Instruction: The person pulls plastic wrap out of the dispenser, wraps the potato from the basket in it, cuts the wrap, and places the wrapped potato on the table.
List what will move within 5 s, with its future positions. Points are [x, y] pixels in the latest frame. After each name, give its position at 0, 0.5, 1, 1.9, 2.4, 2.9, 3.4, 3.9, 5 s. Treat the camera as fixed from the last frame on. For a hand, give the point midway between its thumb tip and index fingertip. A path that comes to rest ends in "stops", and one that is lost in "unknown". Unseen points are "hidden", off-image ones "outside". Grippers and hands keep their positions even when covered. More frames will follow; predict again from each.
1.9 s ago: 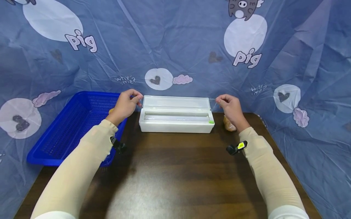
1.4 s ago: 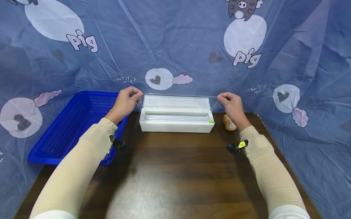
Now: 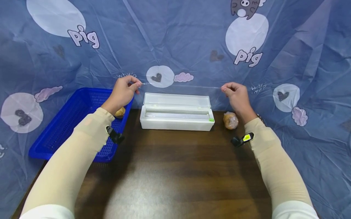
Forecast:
clear plastic wrap sheet: [180, 99] [180, 96] [181, 93] [181, 88] [182, 86] [183, 83] [183, 84] [182, 96] [179, 153]
left hand: [141, 85] [140, 83] [140, 76] [140, 64] [140, 60] [138, 55] [135, 57] [129, 79] [125, 170]
right hand: [218, 89] [219, 87] [220, 82] [224, 73] [226, 69] [230, 63] [234, 65] [239, 87] [231, 170]

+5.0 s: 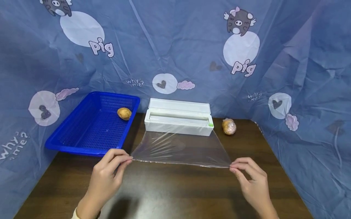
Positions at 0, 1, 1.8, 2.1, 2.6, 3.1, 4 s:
clear plastic wrap sheet: [180, 146] [179, 159] [179, 157] [179, 156] [177, 154] [167, 155] [167, 155]
left hand: [132, 157] [139, 189] [140, 196] [140, 197] [140, 196] [139, 181] [123, 125]
right hand: [226, 165] [211, 191] [213, 196] [214, 194] [215, 194] [213, 184] [178, 132]

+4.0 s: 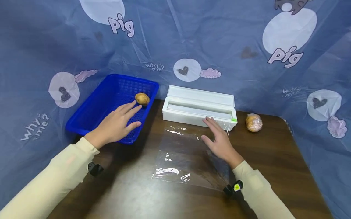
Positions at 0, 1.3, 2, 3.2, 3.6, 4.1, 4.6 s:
yellow-brown potato: [142, 99] [142, 99] [145, 102] [141, 93] [155, 95] [171, 106] [185, 124]
left hand: [141, 115] [135, 100] [145, 101] [139, 94] [152, 95] [167, 105] [180, 121]
right hand: [199, 126] [161, 114] [163, 115] [164, 112] [169, 106] [177, 110] [188, 124]

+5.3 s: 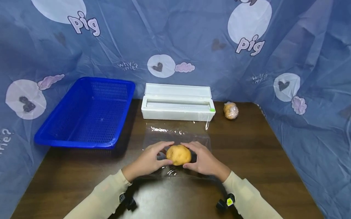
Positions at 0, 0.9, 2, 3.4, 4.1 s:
left hand: [173, 150] [173, 156] [178, 163] [177, 171] [175, 167]
right hand: [180, 152] [181, 156] [182, 164] [186, 165] [185, 162]

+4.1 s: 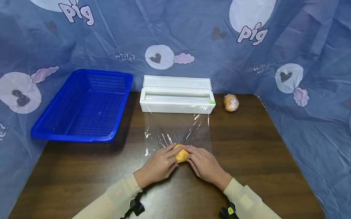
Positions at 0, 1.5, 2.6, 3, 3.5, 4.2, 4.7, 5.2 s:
left hand: [175, 161] [171, 161] [170, 154] [171, 152] stops
right hand: [185, 156] [186, 157] [186, 151] [185, 150] [184, 149] [181, 151] [180, 156] [182, 154]

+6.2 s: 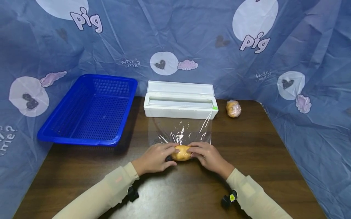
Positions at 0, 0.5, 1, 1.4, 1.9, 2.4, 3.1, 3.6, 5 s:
clear plastic wrap sheet: [180, 132] [180, 131] [181, 128] [183, 127] [184, 126] [184, 126] [182, 124] stops
yellow-brown potato: [182, 153] [181, 150] [183, 146] [183, 144] [184, 142] [182, 142] [180, 139] [184, 140] [184, 135]
left hand: [176, 155] [176, 152] [177, 146] [177, 143] [177, 140] [178, 139] [178, 136] [182, 141] [180, 136]
right hand: [187, 151] [186, 145] [185, 139] [184, 136] [184, 133] [180, 138] [180, 138] [179, 137] [180, 132]

